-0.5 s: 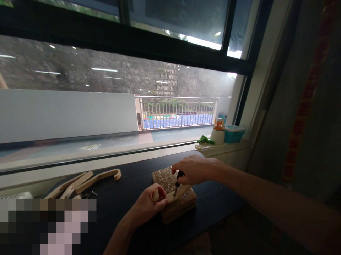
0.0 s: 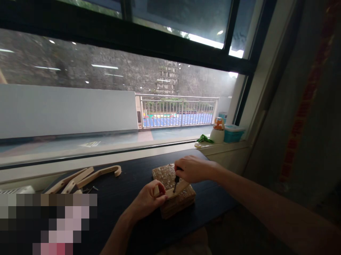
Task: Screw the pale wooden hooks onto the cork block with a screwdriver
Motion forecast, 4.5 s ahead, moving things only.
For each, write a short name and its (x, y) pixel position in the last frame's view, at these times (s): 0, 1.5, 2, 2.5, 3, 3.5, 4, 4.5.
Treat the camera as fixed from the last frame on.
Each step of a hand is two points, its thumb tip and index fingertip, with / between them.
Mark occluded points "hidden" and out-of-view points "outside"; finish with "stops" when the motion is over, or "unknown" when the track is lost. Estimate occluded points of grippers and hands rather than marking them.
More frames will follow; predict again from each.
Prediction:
black-handled screwdriver: (176, 181) (177, 182) (175, 183) (176, 189) (172, 198) (175, 192) (174, 197) (175, 192)
pale wooden hook: (172, 193) (171, 193) (171, 193) (172, 204) stops
left hand: (167, 197)/(164, 195) (167, 200)/(167, 193) (166, 198)/(167, 194) (164, 210)/(169, 206) (165, 214)/(165, 207) stops
right hand: (177, 172)/(177, 174) (181, 180)/(177, 182) (179, 181)/(175, 183) (176, 187)/(174, 186) (177, 194)/(176, 198) (178, 189)/(176, 185) (177, 193)/(176, 196) (178, 187)/(172, 183)

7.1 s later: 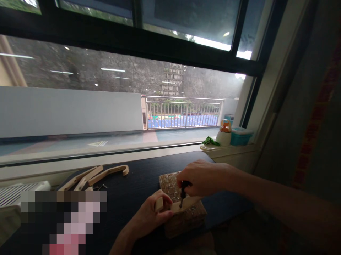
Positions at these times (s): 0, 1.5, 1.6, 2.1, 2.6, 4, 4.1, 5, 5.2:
black-handled screwdriver: (183, 193) (184, 195) (185, 195) (184, 196) (185, 194) (182, 200) (183, 198) (186, 195) (185, 196)
right hand: (188, 191)/(183, 192) (182, 185)/(187, 189) (184, 186)/(187, 187) (186, 190)/(186, 192) (185, 188)/(184, 184) (185, 194)/(186, 195) (185, 191)/(186, 195) (189, 193)/(191, 199) (189, 195)/(189, 194)

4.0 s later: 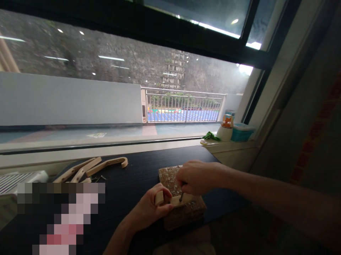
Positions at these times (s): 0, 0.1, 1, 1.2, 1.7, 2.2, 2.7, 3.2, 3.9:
black-handled screwdriver: (182, 194) (184, 192) (186, 188) (185, 189) (186, 188) (186, 186) (184, 189) (186, 186) (184, 184)
left hand: (172, 206)/(172, 201) (172, 206)/(172, 201) (171, 207)/(172, 203) (171, 207)/(172, 204) (172, 209)/(172, 205) (167, 214)/(171, 188) (168, 216)/(170, 189) (169, 213)/(172, 196) (168, 211)/(170, 193)
right hand: (185, 188)/(186, 189) (186, 185)/(186, 188) (190, 187)/(192, 192) (189, 189)/(190, 187) (189, 198)/(190, 200) (189, 186)/(188, 188) (187, 189)/(189, 193) (192, 187)/(188, 189) (189, 183)/(192, 189)

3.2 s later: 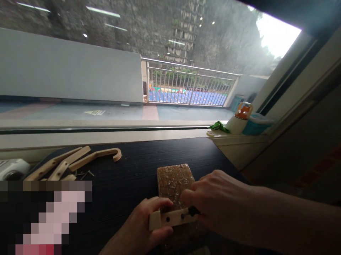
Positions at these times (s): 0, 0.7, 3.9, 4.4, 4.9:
right hand: (200, 215)/(194, 214) (196, 209)/(199, 215) (189, 215)/(193, 220) (193, 214)/(197, 222) (197, 222)/(203, 226)

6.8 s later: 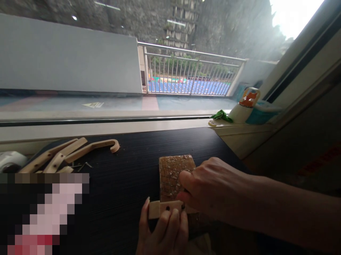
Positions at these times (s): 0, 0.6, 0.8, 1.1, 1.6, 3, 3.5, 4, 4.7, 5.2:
black-handled screwdriver: hidden hidden hidden hidden hidden hidden (189, 204) (213, 189) (215, 197) (218, 194)
pale wooden hook: (176, 207) (176, 207) (176, 207) (174, 206) (173, 208) (173, 206) (176, 206) (182, 206) stops
right hand: (184, 189)/(197, 200) (205, 228)/(218, 229) (202, 205)/(214, 218) (192, 206)/(199, 211) (202, 220)/(208, 224) (195, 225)/(202, 224) (202, 200)/(214, 205) (212, 198)/(205, 185) (207, 205)/(200, 200) (206, 202)/(199, 198)

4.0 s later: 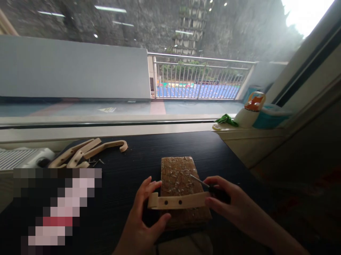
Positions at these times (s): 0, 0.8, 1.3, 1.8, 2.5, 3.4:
black-handled screwdriver: (209, 188) (210, 195) (213, 193) (206, 195) (194, 199) hidden
left hand: (161, 210)/(156, 185) (163, 213)/(162, 185) (161, 212)/(162, 198) (159, 212)/(159, 204) (165, 213)/(165, 202) (165, 212)/(166, 204)
right hand: (207, 196)/(202, 185) (201, 202)/(196, 198) (200, 198)/(195, 196) unknown

